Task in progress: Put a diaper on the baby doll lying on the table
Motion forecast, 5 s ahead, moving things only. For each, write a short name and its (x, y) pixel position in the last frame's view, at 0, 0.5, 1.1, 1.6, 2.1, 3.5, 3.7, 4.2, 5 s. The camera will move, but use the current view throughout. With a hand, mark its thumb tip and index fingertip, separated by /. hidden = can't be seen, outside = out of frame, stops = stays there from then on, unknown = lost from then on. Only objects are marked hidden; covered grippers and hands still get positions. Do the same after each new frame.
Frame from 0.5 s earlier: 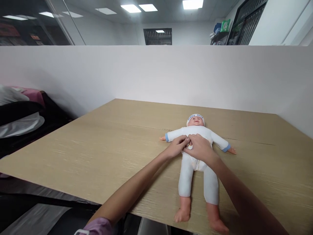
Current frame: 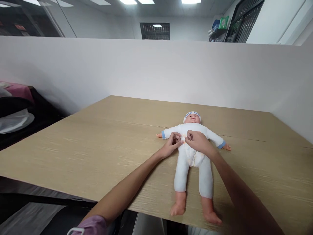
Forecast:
baby doll in white outfit: (194, 144) (194, 144) (194, 144) (194, 144) (194, 144) (194, 144) (194, 144) (194, 141) (209, 162)
white diaper with orange print: (193, 155) (195, 149) (193, 148) (193, 149) (193, 149) (193, 150) (193, 150) (193, 150) (215, 178)
left hand: (184, 141)/(181, 138) (188, 161)/(188, 164) (191, 160)/(183, 161) (189, 161)/(183, 163) (188, 159)/(183, 158) (187, 151)/(182, 152) (184, 150)/(179, 145) (179, 142)/(183, 132) (179, 161)/(172, 157)
right hand: (187, 139)/(192, 140) (191, 168)/(191, 167) (194, 161)/(194, 164) (196, 164)/(194, 165) (196, 162)/(200, 159) (202, 155)/(206, 159) (206, 153)/(209, 151) (218, 139)/(213, 134) (217, 150)/(214, 145)

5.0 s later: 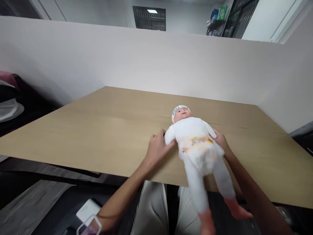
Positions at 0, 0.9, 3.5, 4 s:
baby doll in white outfit: (198, 142) outside outside outside
white diaper with orange print: (203, 155) outside hidden hidden
left hand: (174, 143)/(168, 140) outside outside outside
right hand: (206, 134)/(204, 130) (197, 215)/(191, 205) unknown

